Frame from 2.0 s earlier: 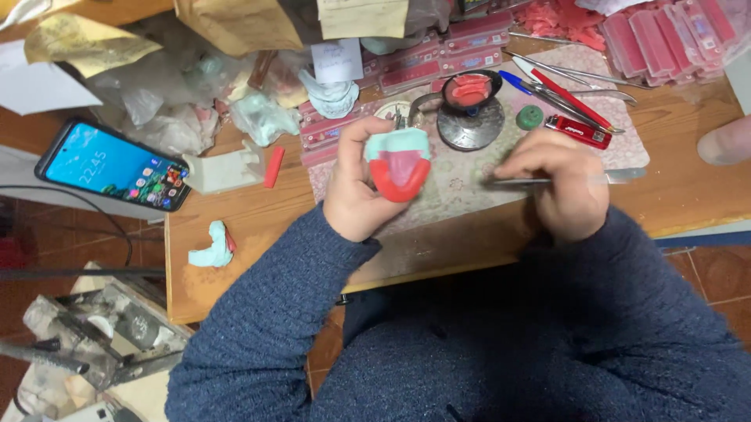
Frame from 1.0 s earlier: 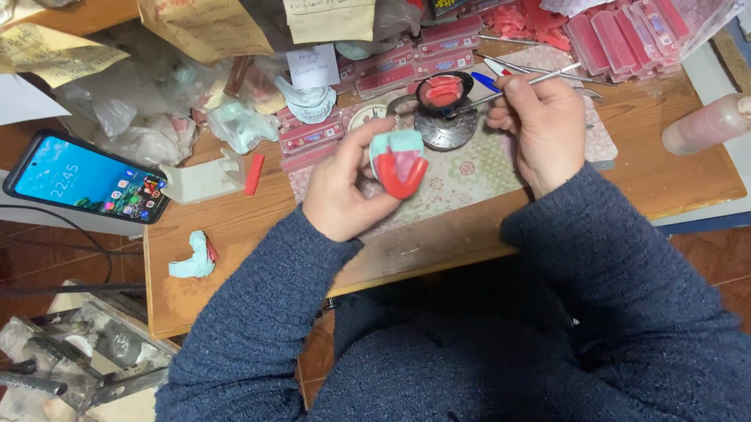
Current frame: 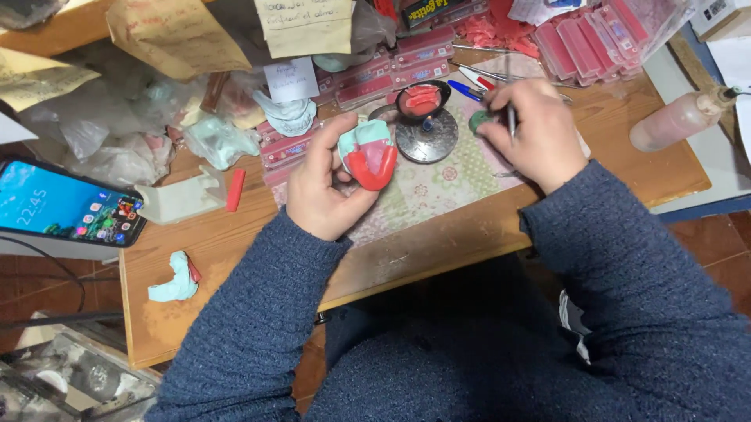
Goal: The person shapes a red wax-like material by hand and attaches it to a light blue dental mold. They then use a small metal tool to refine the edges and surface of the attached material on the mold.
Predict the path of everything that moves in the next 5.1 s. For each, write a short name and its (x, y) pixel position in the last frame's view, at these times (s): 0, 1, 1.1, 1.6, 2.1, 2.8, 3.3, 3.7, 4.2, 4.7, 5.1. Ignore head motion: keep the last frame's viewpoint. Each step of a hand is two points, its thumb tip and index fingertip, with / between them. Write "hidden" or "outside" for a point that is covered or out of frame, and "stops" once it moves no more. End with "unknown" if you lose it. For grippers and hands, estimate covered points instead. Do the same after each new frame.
light blue dental mold with red wax rim: (368, 154) (374, 148) (372, 145) (373, 149) (375, 150) (383, 154) (376, 145) (367, 138) stops
slim metal wax spatula: (510, 105) (496, 115) (496, 115) (489, 116) (492, 116) stops
left hand: (383, 177)/(349, 116) (384, 175)/(353, 103) (386, 173)/(353, 101) (383, 179)/(354, 107) (383, 179)/(361, 113) (390, 183)/(367, 116) (386, 180)/(354, 110) (373, 171)/(349, 105) (369, 164)/(364, 124) (376, 173)/(358, 131) (376, 172)/(346, 104)
right hand: (491, 116)/(505, 101) (509, 96)/(481, 108) (505, 98)/(478, 109) (502, 101)/(477, 111) (505, 101)/(480, 109) stops

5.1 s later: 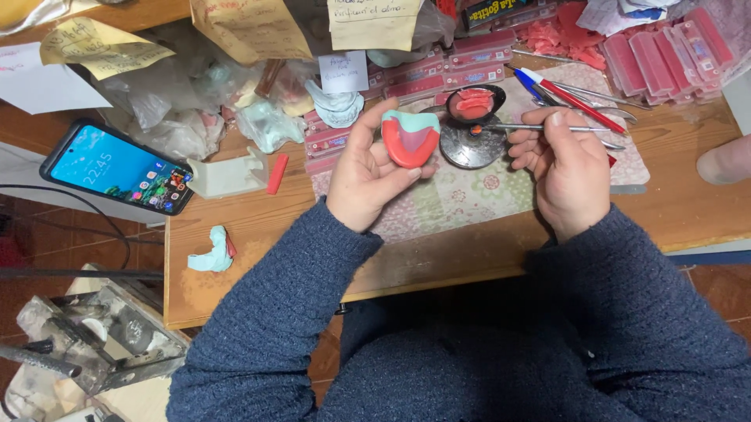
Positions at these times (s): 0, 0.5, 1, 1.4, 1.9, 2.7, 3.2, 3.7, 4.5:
light blue dental mold with red wax rim: (411, 137) (410, 147) (414, 148) (421, 152) stops
left hand: (415, 171)/(392, 101) (421, 183)/(397, 105) (421, 179)/(401, 108) (425, 180)/(406, 113) (426, 177)/(408, 115) (424, 176)/(409, 115) (420, 179)/(412, 118) (422, 184)/(409, 121) (425, 185)/(410, 122)

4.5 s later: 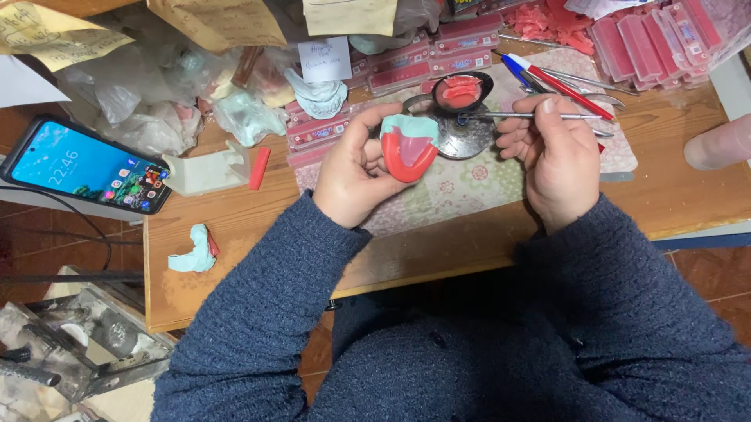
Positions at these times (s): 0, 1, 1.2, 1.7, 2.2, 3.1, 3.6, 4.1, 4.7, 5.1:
slim metal wax spatula: (530, 115) (531, 115) (531, 114) (531, 114) (531, 114) (513, 149) (505, 155) (508, 164) (507, 167) (502, 173)
right hand: (552, 99)/(523, 108) (550, 99)/(523, 107) (550, 99)/(522, 106) (549, 97)/(522, 106) (549, 98)/(521, 106) (526, 145)/(505, 147) (515, 151)/(500, 150) (509, 167)/(497, 162) (509, 167)/(496, 163) (505, 173)/(494, 171)

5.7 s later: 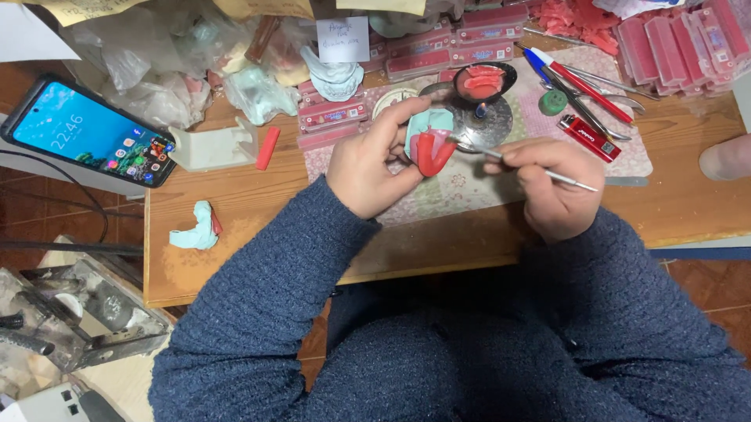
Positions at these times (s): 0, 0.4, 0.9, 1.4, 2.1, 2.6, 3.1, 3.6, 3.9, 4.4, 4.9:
light blue dental mold with red wax rim: (429, 141) (431, 144) (432, 144) (432, 144) (433, 149) (438, 154) (438, 155) (436, 151) (431, 147) (429, 143) (418, 134)
slim metal wax spatula: (522, 164) (511, 181) (509, 184) (507, 183) (524, 165) (526, 159) (540, 154) (547, 157) (514, 182) (515, 184) (560, 116)
left hand: (430, 165)/(421, 100) (429, 167)/(423, 103) (431, 167)/(422, 103) (430, 167)/(422, 103) (426, 171)/(429, 104) (423, 172)/(439, 112) (423, 173)/(439, 111) (422, 170)/(433, 106) (424, 171)/(426, 105) (425, 170)/(423, 103) (425, 164)/(405, 100)
right hand: (518, 169)/(507, 165) (514, 177)/(504, 172) (508, 185)/(501, 181) (507, 183)/(500, 178) (523, 165)/(511, 165) (530, 155)/(522, 162) (546, 149)/(541, 153) (558, 156)/(545, 151) (517, 179)/(503, 169) (514, 184)/(502, 172) (564, 109)/(553, 104)

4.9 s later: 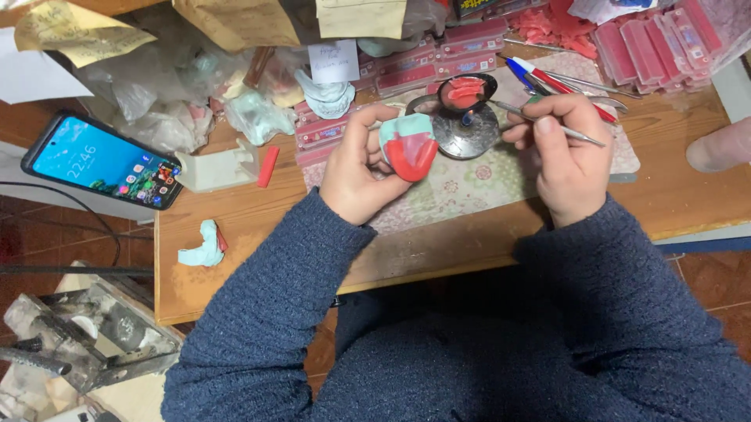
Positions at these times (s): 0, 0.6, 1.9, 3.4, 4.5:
light blue dental mold with red wax rim: (408, 147) (385, 133) (395, 147) (414, 181) (416, 195)
slim metal wax spatula: (544, 122) (561, 114) (539, 149) hidden hidden
flat-handled metal scalpel: (618, 178) hidden (575, 186) (432, 172) (421, 181)
left hand: (417, 175)/(394, 116) (405, 165)/(378, 94) (416, 178)/(390, 116) (420, 216)/(423, 149) (419, 228)/(430, 165)
right hand: (546, 115)/(536, 112) (576, 148)/(570, 98) (585, 187)/(585, 181) (453, 182)/(449, 166) (430, 237)/(452, 187)

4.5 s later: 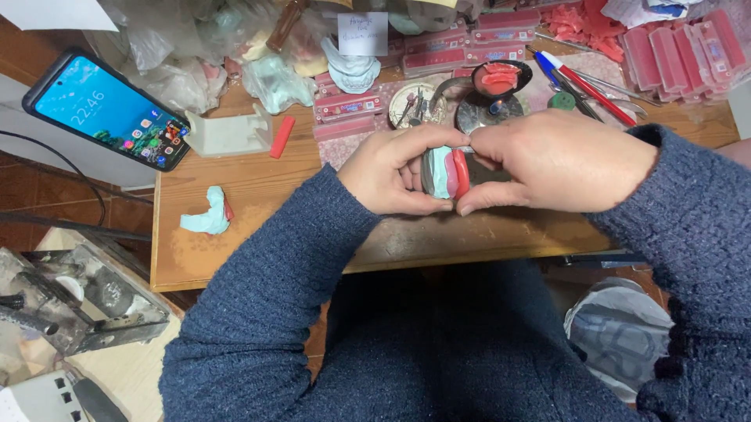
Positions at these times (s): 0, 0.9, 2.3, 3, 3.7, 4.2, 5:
light blue dental mold with red wax rim: (445, 172) (445, 170) (448, 157) (449, 150) (456, 153) (455, 152) (452, 142)
flat-handled metal scalpel: (472, 150) (473, 157) (478, 162) (481, 159) (488, 154) (485, 154) (480, 133)
left hand: (444, 207)/(464, 142) (447, 206)/(465, 143) (450, 194)/(463, 129) (450, 183)/(456, 120) (454, 194)/(460, 126) (454, 189)/(457, 127) (451, 180)/(453, 122)
right hand: (458, 216)/(484, 167) (460, 213)/(485, 179) (464, 202)/(492, 173) (470, 184)/(508, 173) (476, 186)/(500, 167) (473, 180)/(510, 172) (465, 162)/(506, 151)

